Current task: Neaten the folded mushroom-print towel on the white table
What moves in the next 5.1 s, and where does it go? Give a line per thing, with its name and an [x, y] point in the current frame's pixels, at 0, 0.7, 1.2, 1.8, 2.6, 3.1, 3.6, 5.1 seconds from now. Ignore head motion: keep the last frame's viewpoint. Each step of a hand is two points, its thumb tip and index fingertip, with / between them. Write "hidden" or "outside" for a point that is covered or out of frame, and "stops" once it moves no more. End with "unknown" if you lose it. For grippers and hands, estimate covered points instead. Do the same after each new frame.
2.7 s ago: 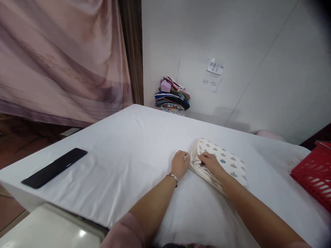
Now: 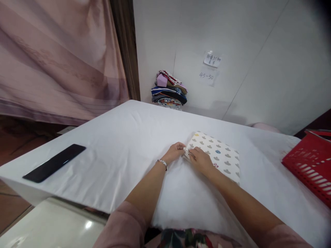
left hand: [184, 153]/[185, 148] [186, 151]/[185, 149] [184, 151]/[183, 150] [184, 151]/[183, 150] [184, 151]/[185, 148] [196, 161]/[200, 160] stops
right hand: [191, 155]/[189, 155] [188, 154]/[188, 156] [207, 168]/[205, 168] [209, 167]/[208, 167] [208, 167]/[207, 170] [235, 174]/[229, 171] [235, 182]/[231, 177] [226, 185]/[222, 177]

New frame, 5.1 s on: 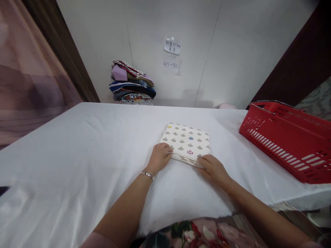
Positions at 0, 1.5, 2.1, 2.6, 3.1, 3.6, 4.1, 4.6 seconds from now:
left hand: [171, 153]/[173, 153] [171, 156]/[174, 153] [172, 155]/[175, 156] [171, 156]/[175, 157] [171, 157]/[175, 157] [172, 157]/[175, 156] [162, 147]/[161, 142] [172, 159]/[170, 159]
right hand: [201, 167]/[197, 161] [194, 161]/[189, 161] [185, 158]/[180, 147] [185, 148]/[181, 139] [188, 139]/[188, 133] [178, 147]/[176, 140] [203, 144]/[206, 138] [193, 137]/[193, 128]

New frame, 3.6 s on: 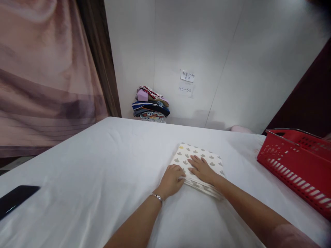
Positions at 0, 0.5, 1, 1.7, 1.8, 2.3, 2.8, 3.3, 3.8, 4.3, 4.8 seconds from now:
folded mushroom-print towel: [198, 167] [199, 168] [200, 169] [202, 168] [202, 168] [200, 168] [200, 169] [201, 170] [188, 162] stops
left hand: [183, 180]/[187, 178] [174, 166]/[173, 161] [183, 182]/[181, 182] [182, 183]/[181, 182] [182, 183]/[180, 183] [182, 181]/[178, 181] [180, 168]/[175, 166] [182, 157]/[173, 153] [169, 152]/[163, 147] [180, 176]/[179, 172] [180, 174]/[180, 174]
right hand: [190, 169]/[188, 160] [217, 169]/[220, 163] [206, 160]/[206, 150] [176, 165]/[175, 157] [176, 166]/[175, 157] [222, 175]/[220, 167] [224, 170]/[223, 164] [213, 156]/[214, 154] [207, 155]/[208, 151] [220, 175]/[217, 171] [221, 177]/[217, 171]

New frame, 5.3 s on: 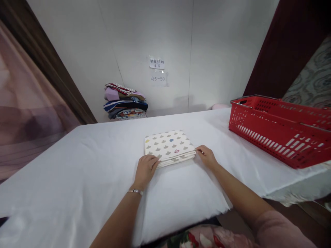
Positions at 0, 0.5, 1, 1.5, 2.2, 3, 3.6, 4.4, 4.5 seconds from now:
left hand: [159, 162]/[160, 161] [160, 162]/[160, 158] [159, 162]/[159, 163] [161, 162]/[162, 158] [163, 161]/[164, 162] [164, 161]/[166, 160] [163, 161]/[166, 162] [165, 165]/[165, 168] [165, 166]/[165, 168]
right hand: [197, 151]/[195, 152] [195, 153]/[194, 153] [196, 153]/[195, 155] [195, 154]/[191, 149] [192, 152]/[189, 152] [190, 154]/[185, 152] [191, 154]/[187, 153] [188, 151]/[188, 155] [188, 145]/[187, 145]

